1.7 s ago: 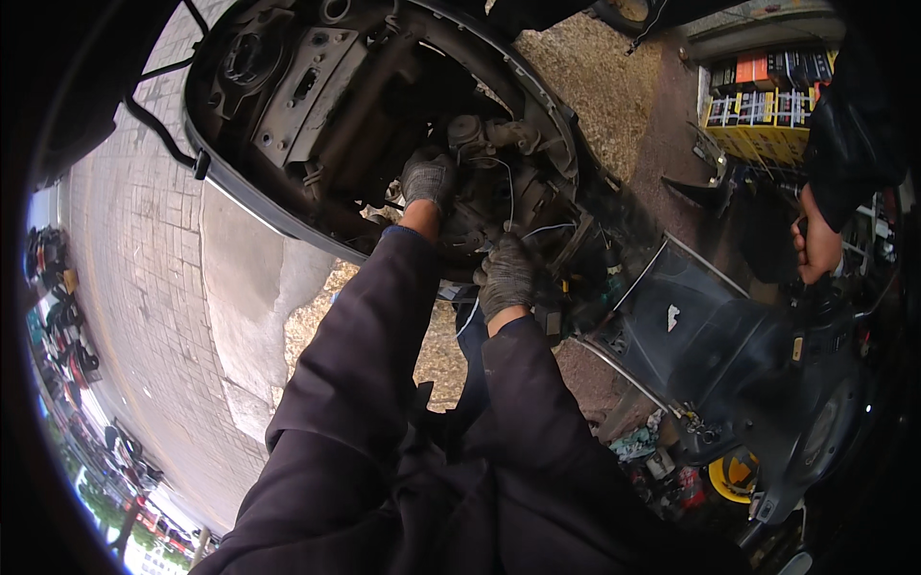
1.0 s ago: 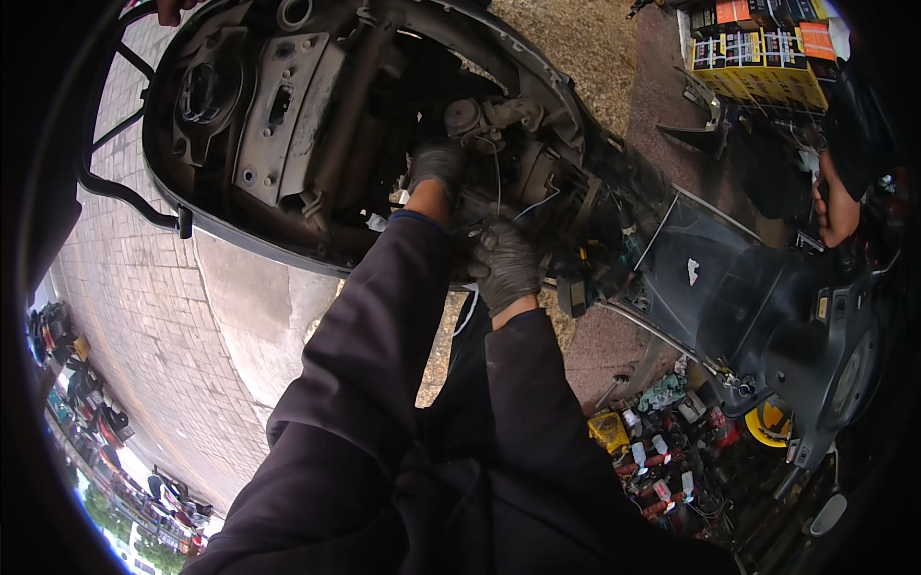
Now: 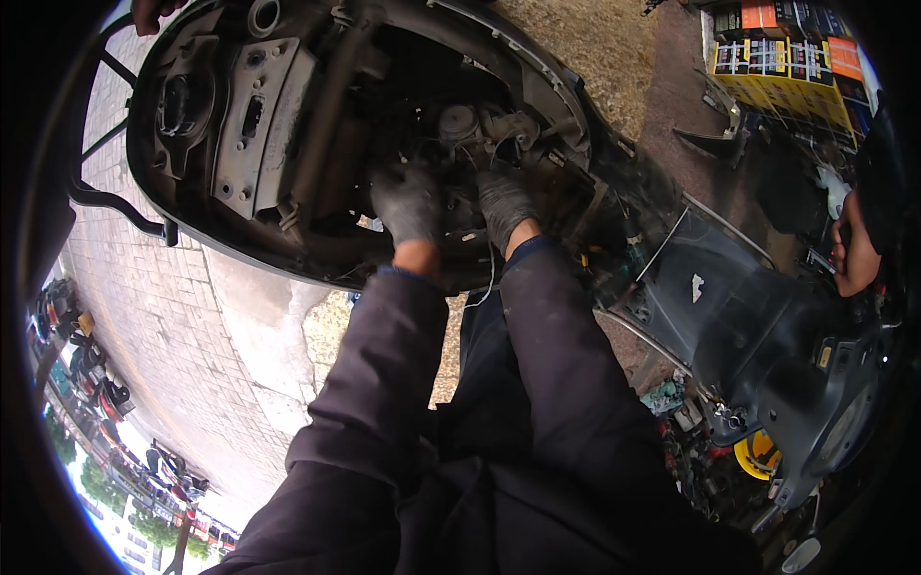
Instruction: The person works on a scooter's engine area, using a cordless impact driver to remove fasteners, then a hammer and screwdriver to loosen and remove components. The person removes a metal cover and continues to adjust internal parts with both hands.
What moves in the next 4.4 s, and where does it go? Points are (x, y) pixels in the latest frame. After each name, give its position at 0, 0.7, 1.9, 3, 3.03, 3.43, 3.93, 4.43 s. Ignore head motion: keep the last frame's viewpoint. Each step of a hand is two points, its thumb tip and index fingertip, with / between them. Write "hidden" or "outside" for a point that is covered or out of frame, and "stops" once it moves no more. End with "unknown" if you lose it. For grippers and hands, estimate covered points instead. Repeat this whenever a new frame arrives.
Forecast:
thin silver metal wire: (478, 184) (485, 225) (485, 183) (445, 217) (445, 219) (412, 202) (355, 157) (271, 46)
metal carburetor with intake pipe: (479, 126) (479, 126) (481, 141) (460, 103) (461, 101) (457, 93) stops
left hand: (407, 155)/(410, 161) (430, 158)/(442, 157) (442, 160)/(440, 147) (429, 150)/(429, 138) (434, 151)/(431, 139) (423, 116)/(412, 108) (373, 81)/(395, 58) (243, 36)/(238, 33)
right hand: (470, 179)/(468, 179) (474, 172)/(477, 176) (439, 211)/(440, 197) (444, 137)/(443, 129) (444, 137)/(444, 127) (437, 133)/(463, 117) (440, 131)/(463, 109) (436, 131)/(453, 126)

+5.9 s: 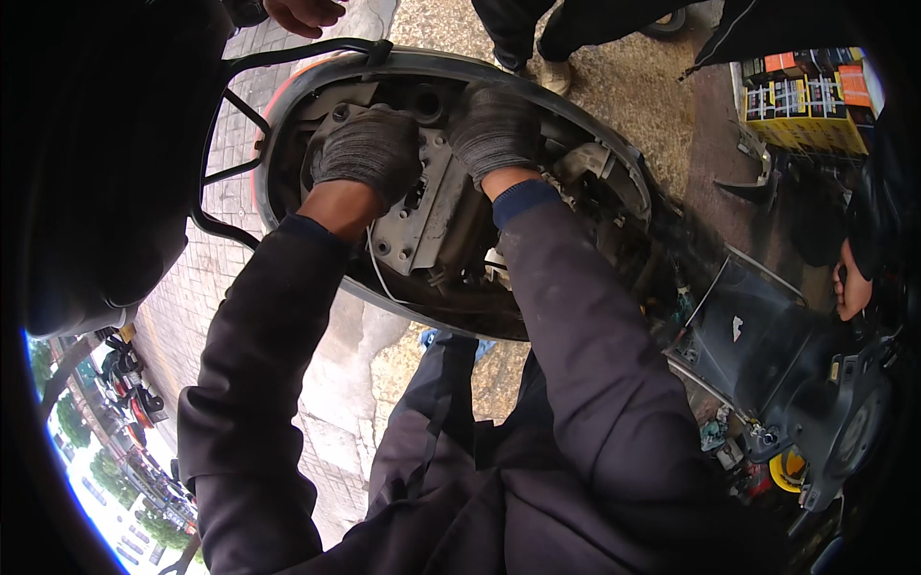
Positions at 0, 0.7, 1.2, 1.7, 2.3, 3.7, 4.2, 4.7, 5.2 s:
thin silver metal wire: (371, 237) (493, 137) (524, 165) (507, 174) (494, 181) (469, 167) stops
metal carburetor with intake pipe: (573, 165) (573, 165) (573, 165) (573, 165) (573, 165) (552, 183) (557, 182) (555, 179) (553, 174)
left hand: (404, 146)/(406, 135) (461, 133)/(465, 124) (465, 98)/(451, 82) (375, 81)/(356, 70) (308, 78)/(309, 58) (386, 119)/(402, 90) (386, 121)/(405, 88) (383, 121)/(400, 89) (381, 126)/(396, 87)
right hand: (456, 109)/(465, 108) (484, 218)/(474, 202) (580, 42)/(584, 46) (454, 179)/(462, 144) (383, 191)/(391, 169) (582, 146)/(595, 140) (590, 165)/(591, 147) (599, 161)/(592, 148) (584, 146)/(583, 131)

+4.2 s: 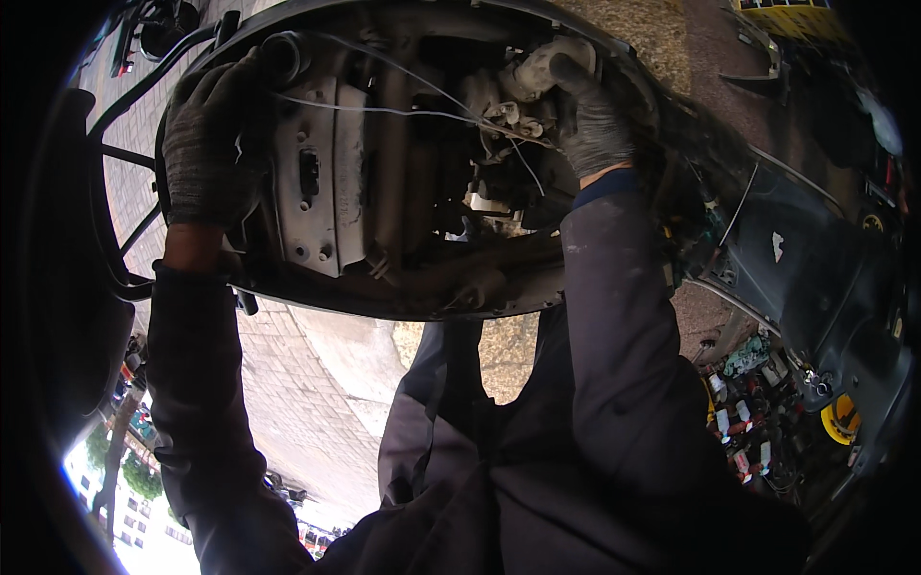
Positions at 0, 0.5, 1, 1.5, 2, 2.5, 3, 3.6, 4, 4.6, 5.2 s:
thin silver metal wire: (381, 111) (372, 106) (384, 108) (373, 103) (375, 121) (358, 153) (315, 123) (297, 137) (414, 164) (375, 130) (412, 88)
left hand: (258, 101)/(263, 53) (254, 102)/(258, 58) (255, 109)/(252, 58) (253, 111)/(246, 64) (253, 106)/(252, 62) (202, 123)/(212, 90) (129, 127)/(135, 97) (147, 112)/(153, 89) unknown
right hand: (558, 64)/(558, 45) (568, 55)/(558, 44) (544, 41)/(542, 27) (533, 27)/(549, 16) (454, 75)/(481, 63) (428, 194)/(433, 186) (429, 158)/(432, 163) (421, 179)/(426, 179) (423, 219)/(425, 199) (506, 160)/(506, 153) (549, 12)/(548, 10)

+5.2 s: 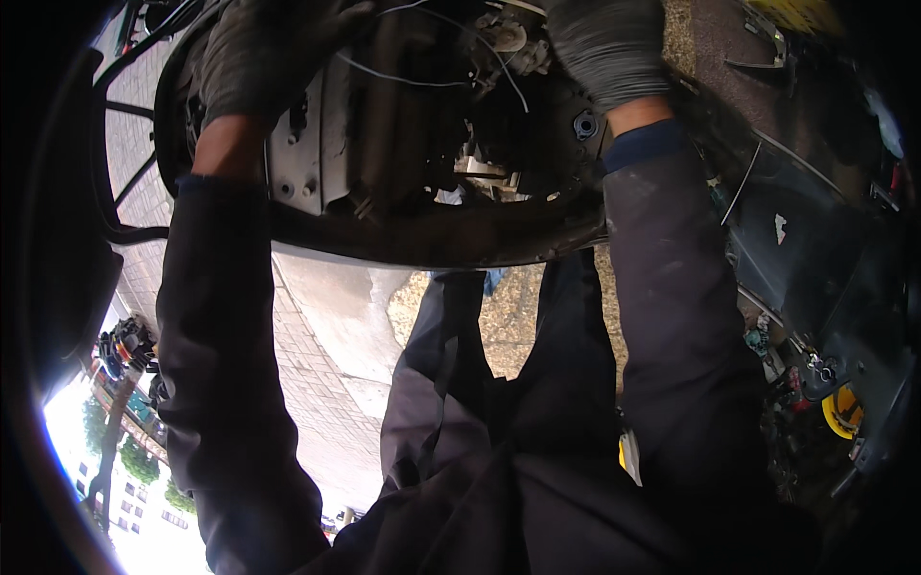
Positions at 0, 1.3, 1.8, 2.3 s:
thin silver metal wire: (403, 29) (350, 52) (446, 48) (455, 65)
left hand: (357, 16)/outside (242, 21)/(229, 15) (433, 20)/outside (493, 67)/(468, 16)
right hand: outside (623, 262)/(615, 258) (621, 204)/(604, 194) (507, 64)/(502, 51)

